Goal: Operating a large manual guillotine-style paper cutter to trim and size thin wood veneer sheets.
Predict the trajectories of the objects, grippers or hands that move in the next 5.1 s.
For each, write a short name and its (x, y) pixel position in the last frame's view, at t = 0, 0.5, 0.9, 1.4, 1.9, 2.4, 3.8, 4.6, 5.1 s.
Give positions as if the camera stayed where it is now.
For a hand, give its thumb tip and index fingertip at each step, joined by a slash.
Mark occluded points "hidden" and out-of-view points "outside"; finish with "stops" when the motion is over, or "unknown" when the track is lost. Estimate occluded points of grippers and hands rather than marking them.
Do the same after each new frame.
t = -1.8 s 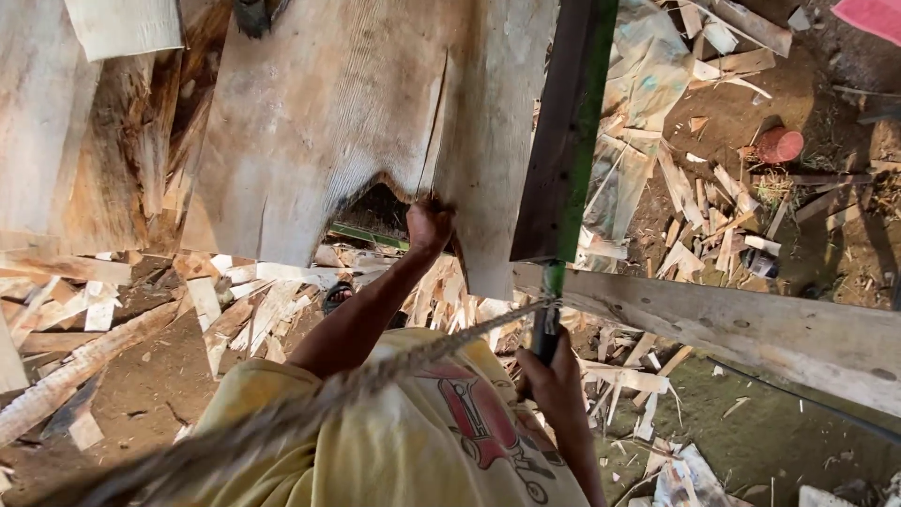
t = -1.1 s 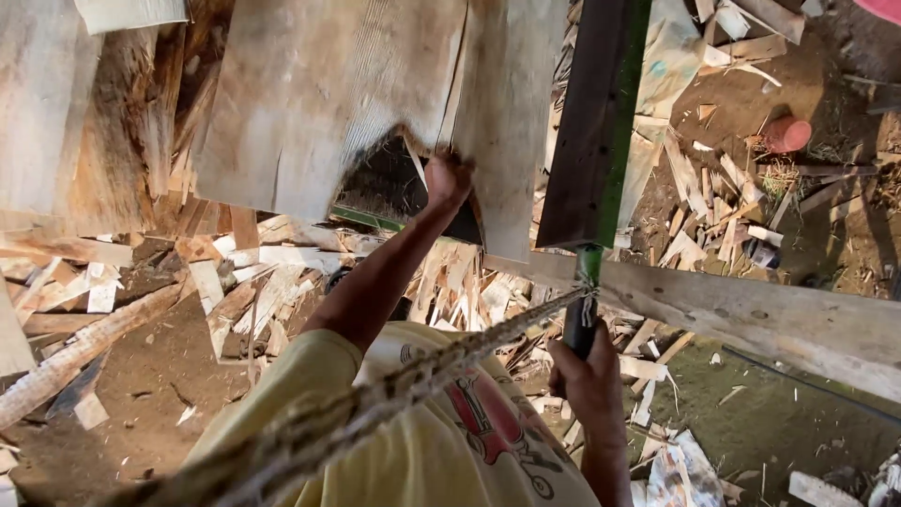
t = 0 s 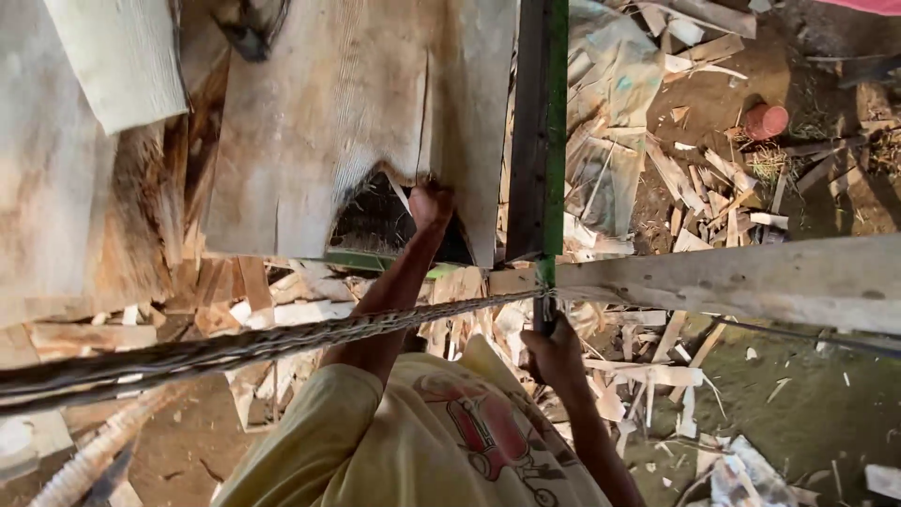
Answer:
green guillotine blade arm with black handle: (539, 148) (570, 93) (558, 92) (558, 92) (558, 92) (558, 92) (558, 92) (546, 93) (537, 100)
large veneer sheet with a notched end: (366, 99) (381, 80) (386, 80) (386, 70) (187, 13) (96, 9) (373, 85) (393, 110) (389, 111)
left hand: (449, 190)/(442, 197) (436, 217)/(430, 217) (330, 265)/(278, 226) (318, 280)/(319, 240) (345, 264)/(338, 248) (275, 286)/(273, 259) (380, 259)/(382, 258) (448, 274)/(448, 268) (440, 270)/(440, 269)
right hand: (523, 331)/(535, 325) (566, 284)/(537, 282) (487, 261)/(494, 254) (469, 187)/(488, 147) outside/(25, 21) outside (331, 275)/(332, 225) (545, 309)/(558, 286) (543, 313)/(553, 287)

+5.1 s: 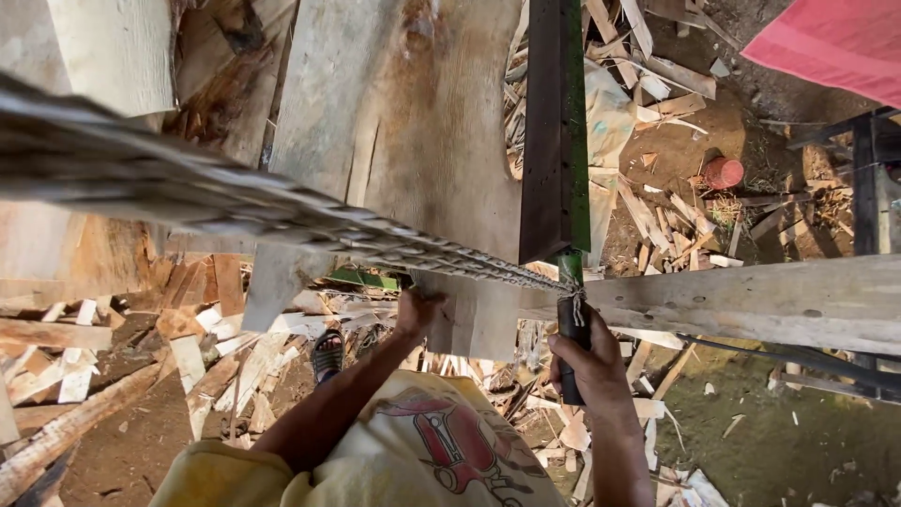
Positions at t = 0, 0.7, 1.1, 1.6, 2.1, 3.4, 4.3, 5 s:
green guillotine blade arm with black handle: (555, 141) (541, 168) (541, 165) (542, 172) (553, 152) (366, 238) stops
large veneer sheet with a notched end: (401, 148) (417, 152) (410, 124) (413, 118) (390, 131) (433, 143) (108, 200) outside
left hand: (445, 297)/(445, 296) (458, 269)/(453, 267) (470, 236)/(459, 245) (472, 241)/(458, 244) (444, 233)/(432, 234) (332, 241)/(330, 221) (62, 413)/(50, 389) outside
right hand: (554, 334)/(561, 310) (531, 346)/(543, 323) (531, 345)/(548, 323) (507, 353)/(521, 335) (543, 331)/(548, 327) (510, 325)/(510, 307) (401, 289)/(392, 270) (76, 336)/(60, 311)

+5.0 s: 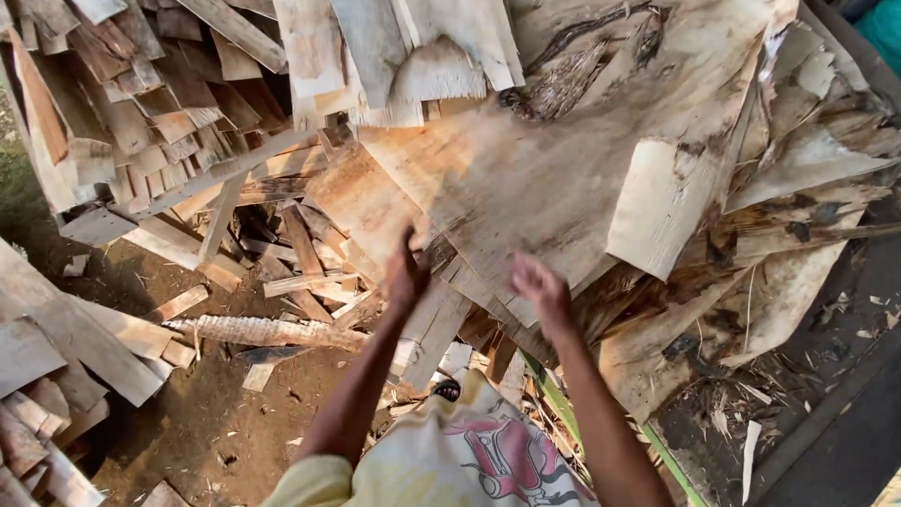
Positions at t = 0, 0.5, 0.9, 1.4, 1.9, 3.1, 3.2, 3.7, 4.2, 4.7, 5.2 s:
pale veneer piece with a jagged end: (664, 204) (664, 204) (664, 204) (648, 186) (683, 166) (676, 288) (702, 355) (654, 392) (673, 372) (674, 422) (732, 450)
left hand: (431, 246)/(407, 222) (542, 323)/(546, 299) (600, 278)/(595, 278) (607, 219)/(607, 223) (581, 226)/(572, 210) (508, 316)/(525, 312) (528, 364)/(568, 365) (552, 456)/(586, 445) (542, 366)/(540, 344) (667, 229)/(661, 236) (659, 209)/(670, 180)
right hand: (518, 274)/(518, 253) (563, 389)/(558, 386) (571, 438)/(567, 430) (588, 450)/(585, 439) (603, 455)/(600, 441) (615, 414)/(610, 397) (643, 420)/(628, 397) (602, 423)/(608, 412) (622, 425)/(642, 408) (654, 485)/(654, 479) outside

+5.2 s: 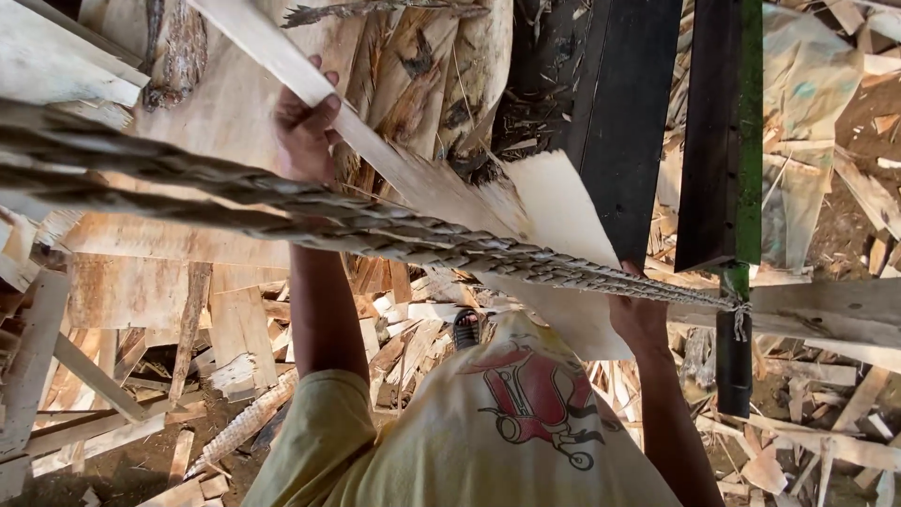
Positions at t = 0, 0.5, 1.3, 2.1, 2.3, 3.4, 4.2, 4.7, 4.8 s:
pale veneer piece with a jagged end: (528, 239) (484, 245) (547, 196) (548, 220) (558, 219) (333, 290) (401, 181) (452, 214) (455, 214)
narrow tapered veneer strip with a dark knot: hidden hidden hidden hidden hidden hidden hidden (327, 175) (338, 153)
left hand: (335, 98)/(317, 66) (333, 145)/(321, 129) (374, 121)/(341, 107) (516, 280)/(516, 277) (511, 271)/(511, 270) (227, 327)/(227, 306) (280, 225)/(286, 209) (419, 200)/(424, 180) (421, 189)/(424, 174)
right hand: (610, 284)/(621, 266) (568, 295)/(580, 291) (607, 255)/(604, 249) (537, 283)/(542, 262) (528, 292)/(530, 277) (563, 144)/(616, 102) outside (632, 245)/(629, 236) (767, 297)/(716, 269)

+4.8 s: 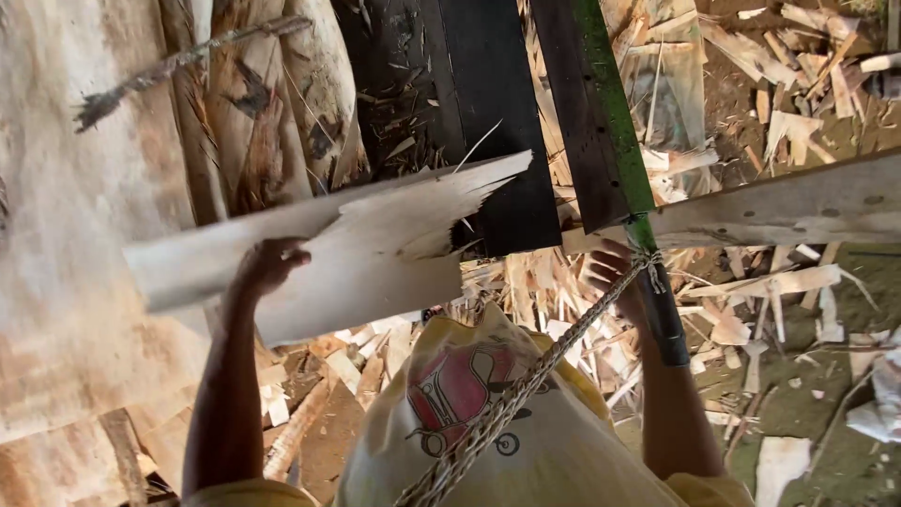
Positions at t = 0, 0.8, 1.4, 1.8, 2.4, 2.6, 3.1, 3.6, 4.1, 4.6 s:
green guillotine blade arm with black handle: (594, 127) (562, 130) (538, 134) (519, 142) (519, 142) (519, 142) (519, 142) (519, 142) (567, 150) (553, 157)
pale veneer piece with a jagged end: (359, 268) (384, 195) (351, 170) (268, 196) (155, 257) (117, 260) (333, 167) (462, 143) (480, 134) (486, 137)
narrow tapered veneer strip with a dark knot: (204, 265) (203, 217) (281, 225) (281, 225) (364, 215) (343, 241) (185, 150) (234, 150) stops
left hand: (312, 259)/(311, 241) (321, 212)/(321, 193) (304, 242)/(301, 221) (275, 276)/(266, 267) (206, 323)/(198, 311) (181, 345)/(171, 335) (329, 247)/(319, 240) (481, 229)/(491, 213) (461, 181)/(452, 177) (470, 171)/(447, 170)
right hand: (652, 257)/(605, 242) (582, 294)/(601, 262) (602, 287)/(629, 255) (521, 310)/(575, 292) (440, 198)/(448, 166) (426, 231)/(436, 224) (419, 232)/(414, 207) (481, 268)/(494, 235) (604, 289)/(610, 277) (580, 300)/(596, 280)

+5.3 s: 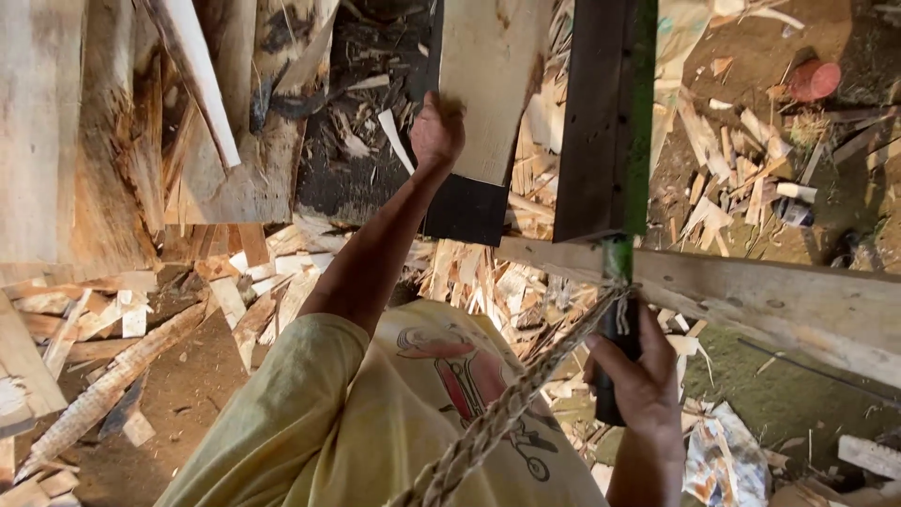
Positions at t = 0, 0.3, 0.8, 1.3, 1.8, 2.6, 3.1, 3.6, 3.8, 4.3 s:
green guillotine blade arm with black handle: (607, 127) (610, 108) (621, 61) (608, 87) (567, 135) (548, 146) (555, 134) (561, 129) stops
pale veneer piece with a jagged end: (490, 77) (476, 40) outside (478, 64) (479, 75) (482, 85) (446, 75) (436, 72) (443, 77) (450, 80)
left hand: (458, 108)/(445, 106) (450, 65)/(436, 64) outside (440, 115)/(426, 112) (446, 116)/(433, 118) (455, 109)/(438, 110) (423, 118)/(391, 99) (462, 143)/(433, 103) (470, 149)/(436, 101) (470, 171)/(434, 113)
right hand: (589, 338)/(599, 307) (572, 337)/(584, 306) (573, 326)/(591, 288) (556, 321)/(575, 283) (525, 311)/(559, 272) (517, 299)/(540, 282) (523, 303)/(540, 296) (525, 304)/(543, 294) stops

